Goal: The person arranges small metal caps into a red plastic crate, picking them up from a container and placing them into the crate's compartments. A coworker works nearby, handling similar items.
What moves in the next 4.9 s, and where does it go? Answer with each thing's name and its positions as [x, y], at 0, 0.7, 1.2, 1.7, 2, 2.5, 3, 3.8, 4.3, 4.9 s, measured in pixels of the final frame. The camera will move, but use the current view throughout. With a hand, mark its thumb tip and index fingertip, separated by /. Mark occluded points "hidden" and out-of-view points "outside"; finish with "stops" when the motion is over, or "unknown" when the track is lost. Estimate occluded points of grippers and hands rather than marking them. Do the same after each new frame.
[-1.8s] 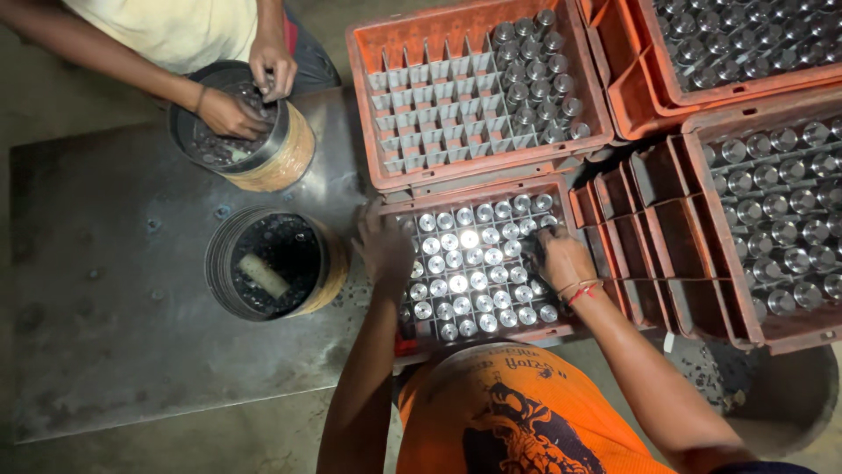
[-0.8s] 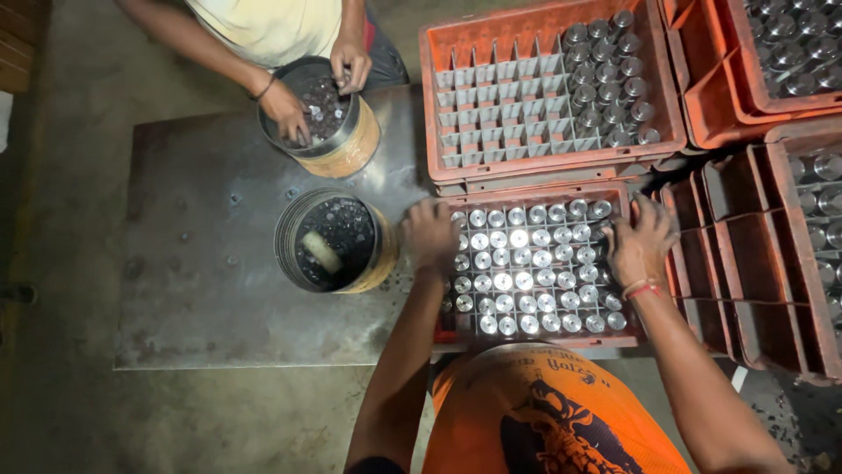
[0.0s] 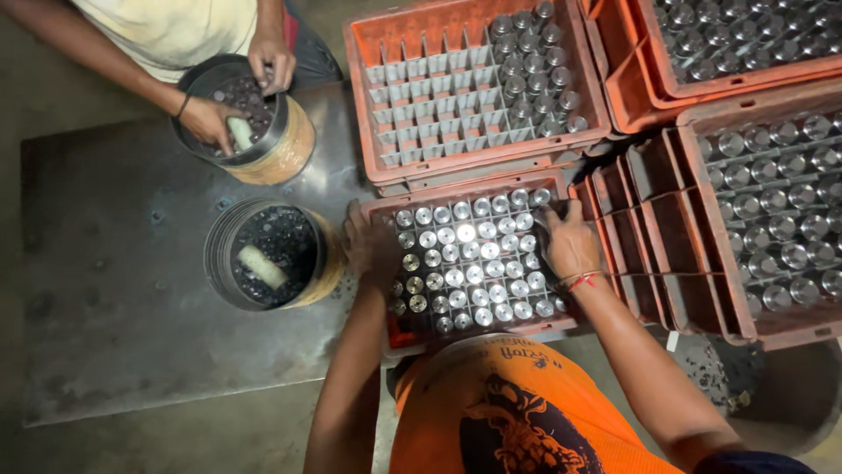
shiny metal cylinder: hidden [368, 227] [377, 216] [387, 210] [387, 210] [387, 210] [387, 210] [387, 210] hidden hidden
shiny metal cylinder: hidden hidden hidden [556, 209] [538, 197] hidden hidden hidden hidden hidden
shiny metal cylinder: hidden hidden hidden hidden hidden hidden [521, 195] [553, 225] [554, 242] [538, 236]
shiny metal cylinder: hidden hidden hidden hidden hidden hidden hidden hidden [415, 213] [396, 205]
left hand: [391, 223]/[375, 213] [360, 208]/[356, 204] [383, 220]/[387, 199] [399, 215]/[390, 200] [447, 213]/[433, 203] [442, 206]/[439, 201] [445, 210]/[440, 199] [444, 215]/[436, 194] [391, 209]/[381, 199] [384, 206]/[388, 190]
right hand: [550, 227]/[550, 206] [530, 192]/[542, 177] [548, 189]/[558, 179] [546, 208]/[565, 187] [537, 200]/[549, 174] [514, 190]/[532, 184] [512, 193]/[532, 189] [537, 224]/[551, 206] [535, 245]/[556, 223] [501, 249]/[515, 231]

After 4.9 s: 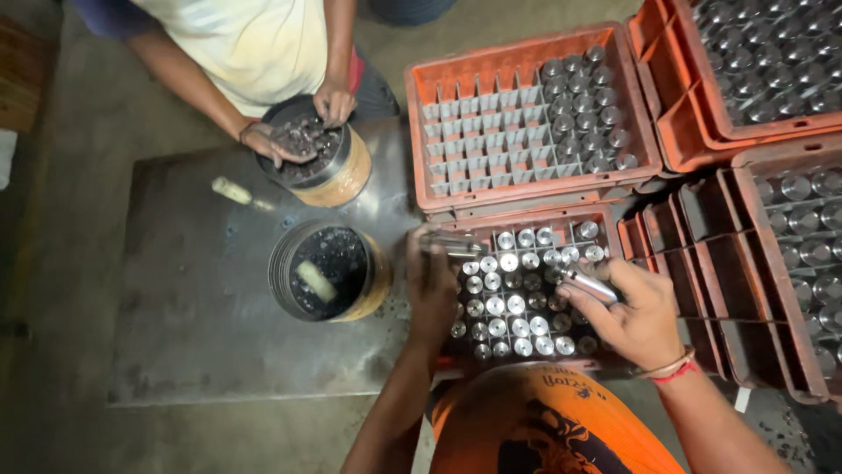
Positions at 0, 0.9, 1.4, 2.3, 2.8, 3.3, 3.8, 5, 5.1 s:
shiny metal cylinder: [588, 284] [608, 264] [561, 234] hidden hidden hidden hidden hidden hidden
shiny metal cylinder: [453, 245] [464, 283] [479, 241] hidden hidden hidden hidden hidden hidden
shiny metal cylinder: hidden hidden hidden [550, 236] [581, 252] [549, 232] hidden hidden hidden
shiny metal cylinder: hidden hidden hidden hidden [485, 260] [493, 236] hidden hidden hidden
left hand: [441, 245]/[446, 230] [476, 279]/[462, 261] [488, 244]/[482, 232] [517, 237]/[500, 227] [470, 234]/[478, 227] [506, 240]/[504, 230] [468, 318]/[461, 315] [334, 306]/[328, 299] [331, 289]/[323, 281]
right hand: [551, 293]/[565, 278] [595, 262]/[617, 250] [554, 238]/[567, 206] [537, 233]/[551, 224] [569, 221]/[573, 218] [540, 238]/[554, 218] [519, 235]/[537, 229] [522, 252]/[542, 236] [544, 264]/[567, 248]

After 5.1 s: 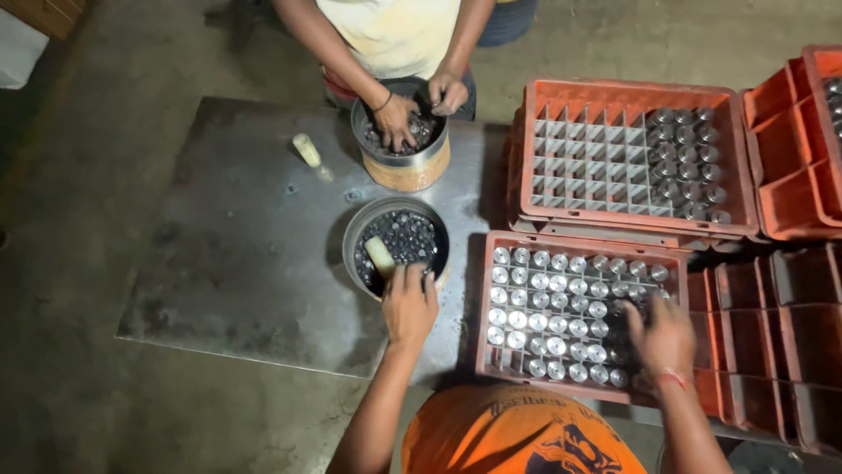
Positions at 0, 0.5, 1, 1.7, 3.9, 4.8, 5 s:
handful of small metal caps: hidden hidden hidden [418, 142] [471, 318] [514, 414] [501, 399]
left hand: [431, 275]/[423, 266] [438, 112]/[437, 118] [444, 119]/[442, 116] [440, 139]/[434, 138] [483, 304]/[488, 315] [527, 407]/[523, 423] [520, 397]/[521, 407]
right hand: [627, 302]/[651, 292] [642, 333]/[664, 335] [628, 334]/[646, 335] [625, 339]/[639, 342] [597, 350]/[600, 336] [534, 333]/[528, 328] [516, 277]/[517, 268]

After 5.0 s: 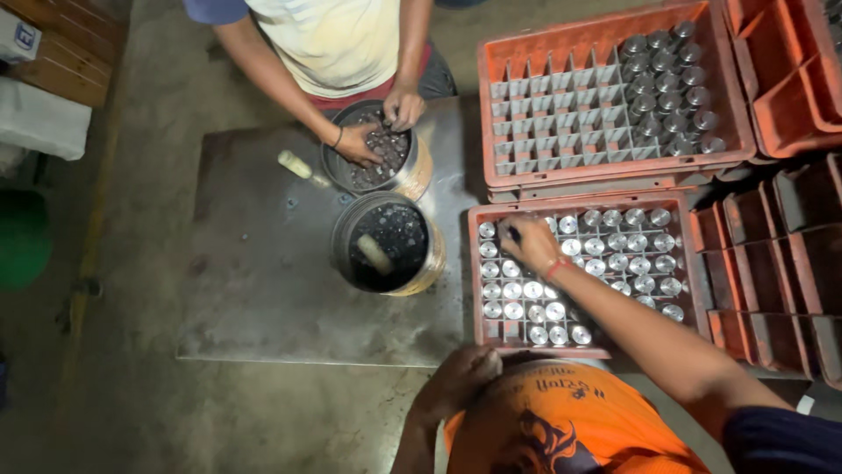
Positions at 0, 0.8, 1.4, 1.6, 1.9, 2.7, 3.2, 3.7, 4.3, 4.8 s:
handful of small metal caps: [484, 363] [457, 337] [465, 333] [452, 343] [442, 345] [461, 350] [447, 360] [438, 364] [459, 362] [445, 380]
left hand: [502, 360]/[507, 369] [470, 329]/[468, 348] [478, 340]/[478, 344] [457, 341]/[460, 346] [446, 350]/[451, 349] [465, 335]/[475, 344] [450, 361]/[457, 365] [458, 365]/[458, 372] [470, 363]/[478, 372] [452, 384]/[457, 384]
right hand: [501, 241]/[501, 230] [467, 252]/[473, 242] [474, 303]/[475, 299] [487, 252]/[491, 247] [484, 256]/[483, 247] [465, 340]/[463, 343] [487, 274]/[484, 263] [483, 297]/[478, 284] [476, 367]/[469, 353] [480, 292]/[485, 287]

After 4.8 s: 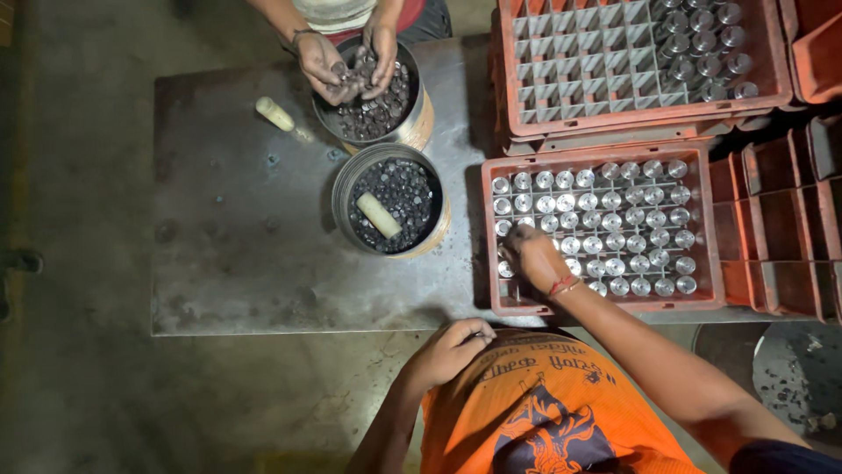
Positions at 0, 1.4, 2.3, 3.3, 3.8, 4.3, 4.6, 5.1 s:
handful of small metal caps: [478, 336] [477, 327] [487, 323] [476, 325] [494, 310] [514, 318] [544, 337] [527, 343]
left hand: [486, 340]/[489, 339] [496, 325]/[500, 335] [495, 310]/[499, 328] [494, 325]/[496, 331] [502, 303]/[507, 307] [529, 317]/[531, 327] [550, 328]/[558, 342] [537, 344]/[540, 347]
right hand: [504, 249]/[508, 244] [514, 271]/[511, 263] [499, 332]/[502, 321] [531, 292]/[532, 281] [509, 325]/[512, 310] [538, 331]/[533, 313] [561, 331]/[552, 322] [548, 245]/[534, 235]

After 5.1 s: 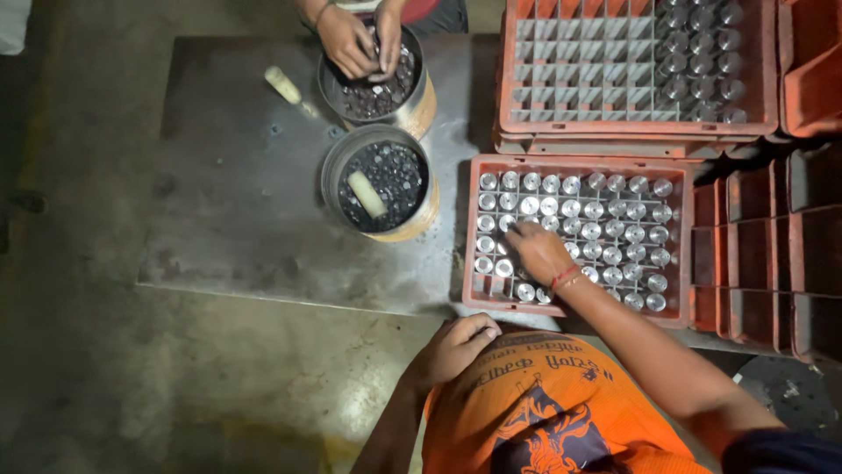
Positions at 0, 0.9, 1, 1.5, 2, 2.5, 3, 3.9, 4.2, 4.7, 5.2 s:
handful of small metal caps: [482, 332] [463, 312] [462, 310] [447, 301] [440, 290] [452, 283] [438, 285] [443, 275] [447, 279] [440, 283] [441, 286]
left hand: [490, 333]/[494, 338] [472, 301]/[476, 320] [471, 301]/[474, 321] [456, 301]/[460, 310] [456, 297]/[457, 300] [462, 277]/[466, 286] [447, 289]/[453, 293] [445, 265]/[454, 269] [449, 269]/[456, 271] [455, 284]/[457, 288] [448, 286]/[454, 292]
right hand: [521, 245]/[510, 234] [461, 322]/[462, 293] [457, 319]/[453, 279] [489, 246]/[491, 229] [513, 247]/[506, 225] [463, 274]/[461, 274] [507, 203]/[502, 192] [445, 280]/[446, 260] [454, 277]/[448, 263] [516, 175]/[511, 162] [513, 196]/[504, 170]

